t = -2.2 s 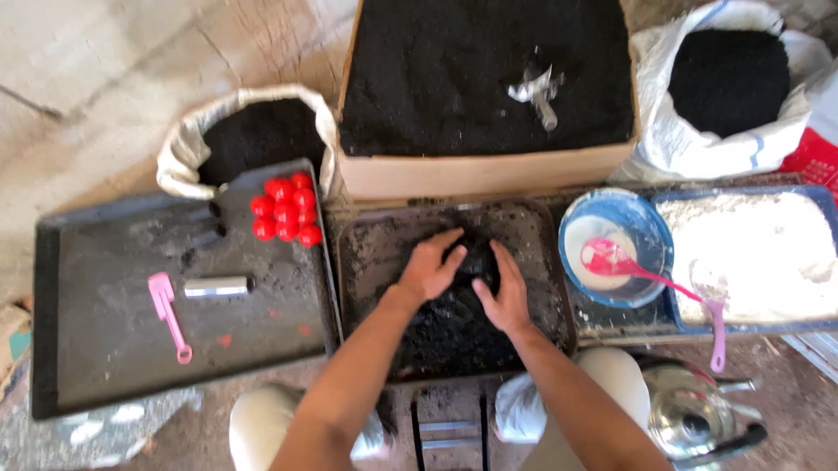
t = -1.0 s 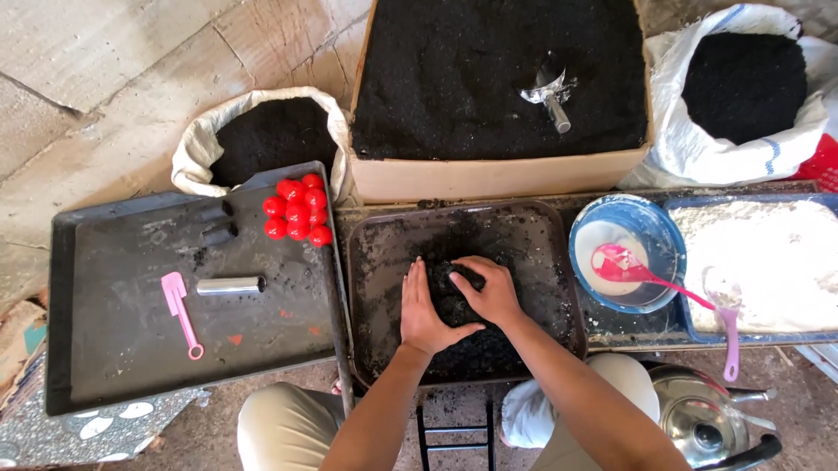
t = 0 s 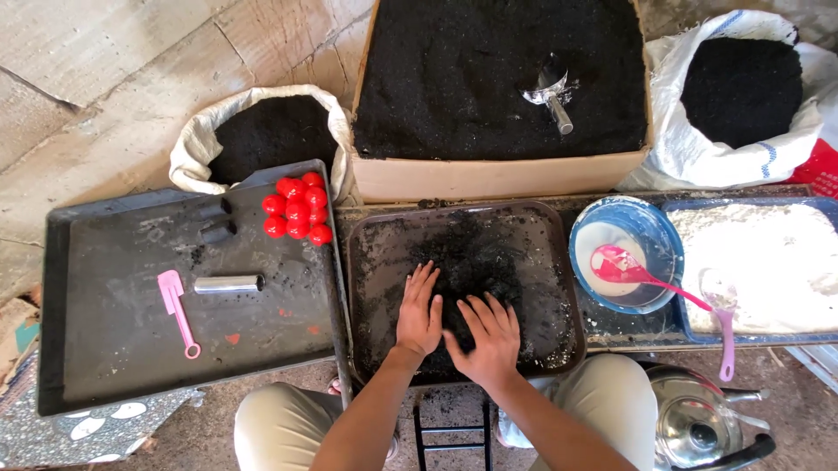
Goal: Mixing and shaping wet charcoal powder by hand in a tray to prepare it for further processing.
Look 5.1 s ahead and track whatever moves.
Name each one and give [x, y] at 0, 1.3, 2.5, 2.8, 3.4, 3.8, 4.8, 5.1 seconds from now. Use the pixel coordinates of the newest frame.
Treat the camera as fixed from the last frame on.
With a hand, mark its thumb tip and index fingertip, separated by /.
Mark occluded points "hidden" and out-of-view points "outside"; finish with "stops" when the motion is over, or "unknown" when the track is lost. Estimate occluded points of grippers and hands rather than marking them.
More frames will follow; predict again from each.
wet black charcoal mixture: [466, 296] [464, 312] [464, 305] [462, 305] [459, 305] [466, 307] [462, 303] [471, 302]
left hand: [439, 294]/[440, 268] [435, 293]/[440, 274] [459, 279]/[456, 260] [452, 271]/[453, 262] [432, 263]/[444, 258] [446, 271]/[449, 254] [456, 248]/[448, 231] [443, 276]/[433, 251]
right hand: [447, 327]/[458, 304] [439, 277]/[462, 294] [464, 337]/[464, 268] [456, 324]/[457, 270] [474, 302]/[463, 273] [465, 286]/[457, 262] [462, 247]/[456, 226] [483, 251]/[468, 245]

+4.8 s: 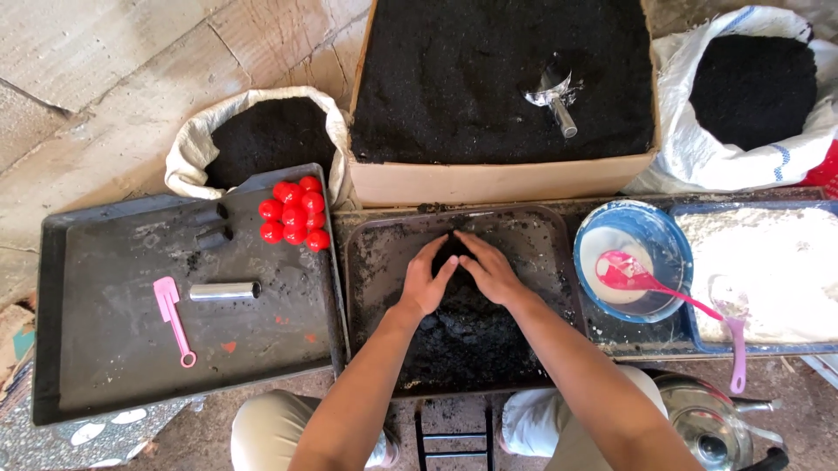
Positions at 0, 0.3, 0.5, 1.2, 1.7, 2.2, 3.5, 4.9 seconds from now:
wet black charcoal mixture: [462, 311] [471, 311] [475, 307] [466, 301] [472, 296] [476, 294] [474, 305] [456, 305]
left hand: [456, 255]/[448, 237] [442, 285]/[432, 258] [436, 312]/[406, 278] [436, 298]/[415, 268] [448, 271]/[442, 252] [460, 264]/[455, 251] [471, 363]/[424, 278] [450, 269]/[451, 268]
right hand: [462, 254]/[457, 232] [483, 258]/[469, 252] [521, 260]/[518, 242] [492, 280]/[499, 251] [491, 276]/[491, 251] [490, 273]/[489, 250] [493, 347]/[516, 271] [462, 263]/[460, 276]

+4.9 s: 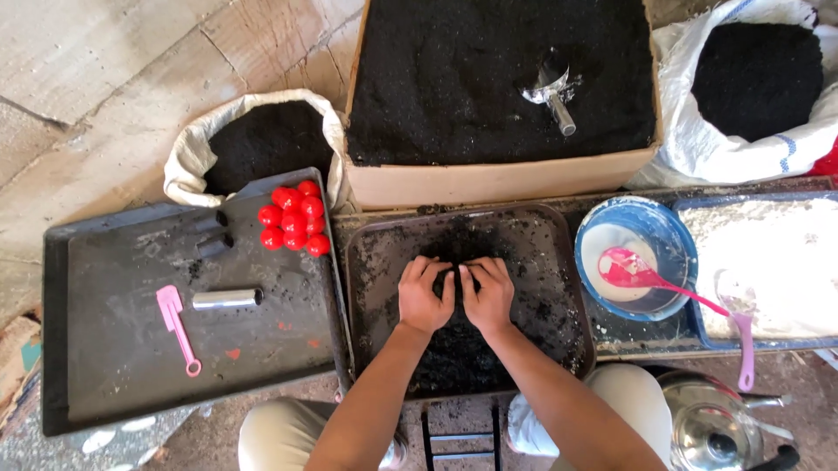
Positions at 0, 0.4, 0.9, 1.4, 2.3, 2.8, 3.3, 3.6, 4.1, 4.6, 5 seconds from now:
wet black charcoal mixture: [457, 306] [455, 302] [459, 311] [470, 320] [466, 300] [464, 288] [467, 305] [463, 303] [458, 303] stops
left hand: [451, 270]/[452, 269] [444, 254]/[438, 271] [453, 280]/[427, 253] [438, 397]/[447, 305] [422, 332]/[390, 310] [445, 315]/[407, 295] [432, 298]/[406, 269] [416, 289]/[402, 264] [418, 290]/[404, 264] stops
right hand: [462, 264]/[460, 277] [465, 257]/[474, 282] [472, 280]/[470, 260] [507, 380]/[496, 299] [529, 309]/[548, 281] [478, 303]/[510, 272] [478, 349]/[502, 270] [451, 397]/[448, 319] [445, 374]/[433, 330] [449, 348]/[431, 312] [467, 328]/[437, 285]

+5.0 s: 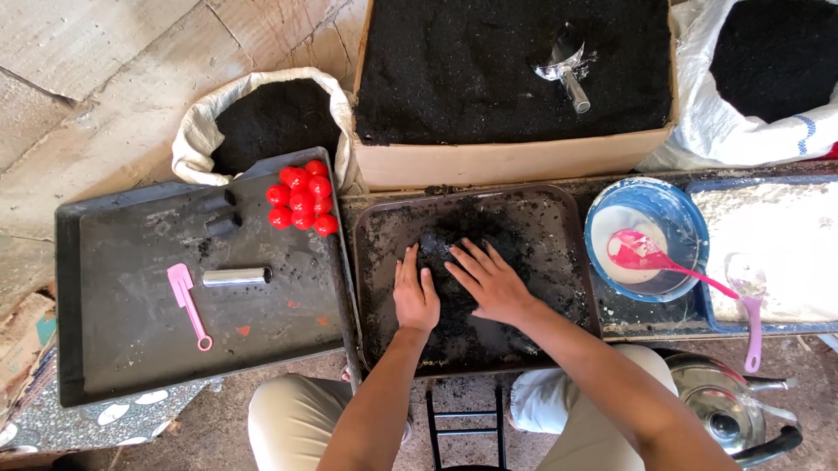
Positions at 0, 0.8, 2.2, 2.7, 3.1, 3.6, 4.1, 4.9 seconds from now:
left hand: [422, 269]/[416, 247] [455, 277]/[417, 255] [434, 249]/[453, 263] [475, 336]/[456, 247] [468, 302]/[460, 251] [457, 283]/[461, 262] [463, 277]/[461, 262] [458, 266]/[451, 251]
right hand: [474, 308]/[445, 264] [506, 264]/[526, 234] [485, 281]/[486, 280] [469, 271]/[461, 239] [451, 300]/[457, 243] [456, 278]/[475, 265] [471, 264]/[477, 256] [479, 264]/[488, 259]

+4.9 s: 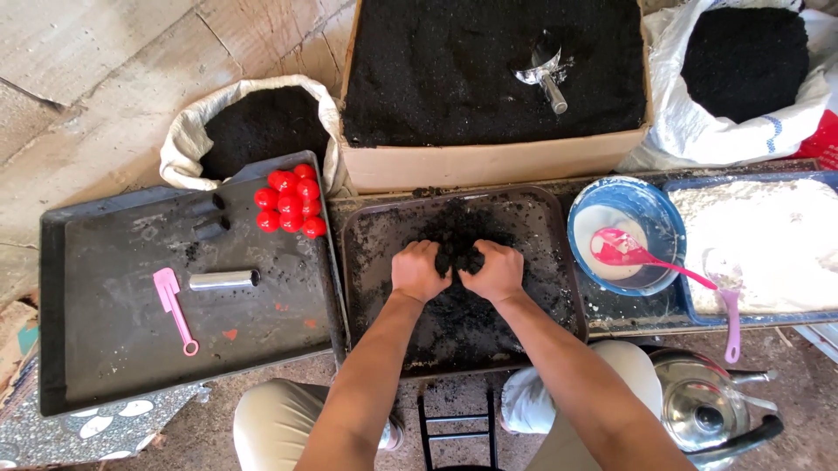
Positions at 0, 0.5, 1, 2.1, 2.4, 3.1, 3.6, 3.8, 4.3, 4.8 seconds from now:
left hand: [446, 267]/[438, 252] [454, 276]/[437, 248] [459, 251]/[424, 219] [451, 256]/[446, 233] [452, 253]/[443, 256] [438, 236]/[434, 254] [429, 230]/[425, 234] [440, 234]/[433, 232] [472, 284]/[438, 226] [431, 245]/[414, 231]
right hand: [466, 264]/[475, 258] [464, 268]/[476, 244] [469, 250]/[470, 234] [442, 307]/[457, 236] [459, 305]/[462, 252] [458, 284]/[471, 268] [467, 257]/[485, 245] [462, 293]/[472, 251] [501, 257]/[525, 236] [451, 269]/[475, 232]

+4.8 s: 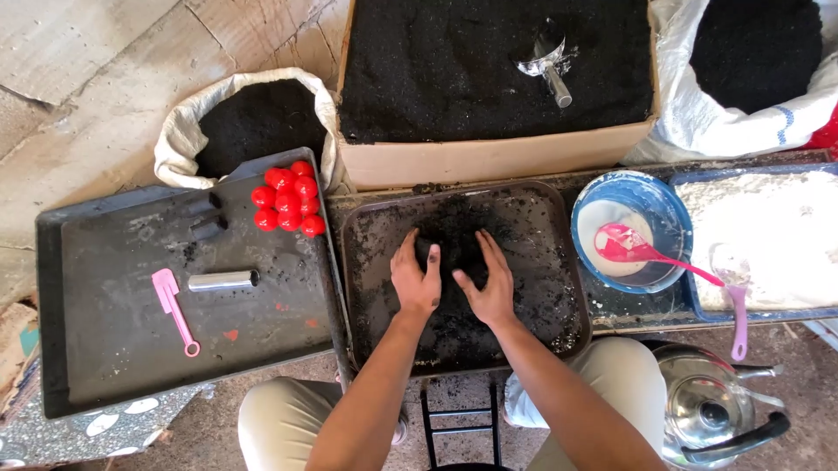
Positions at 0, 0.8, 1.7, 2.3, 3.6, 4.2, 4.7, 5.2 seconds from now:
wet black charcoal mixture: [456, 272] [465, 268] [462, 273] [461, 281] [457, 292] stops
left hand: [434, 245]/[416, 230] [485, 272]/[439, 239] [430, 254]/[401, 229] [440, 254]/[415, 223] [443, 256]/[450, 249] [446, 256]/[452, 260] [427, 239]/[431, 266] [431, 254]/[438, 241]
right hand: [454, 270]/[478, 231] [485, 264]/[488, 235] [479, 209]/[469, 195] [446, 232]/[434, 225] [445, 314]/[451, 259] [453, 285]/[463, 282] [461, 272]/[474, 275] [471, 276]/[465, 255]

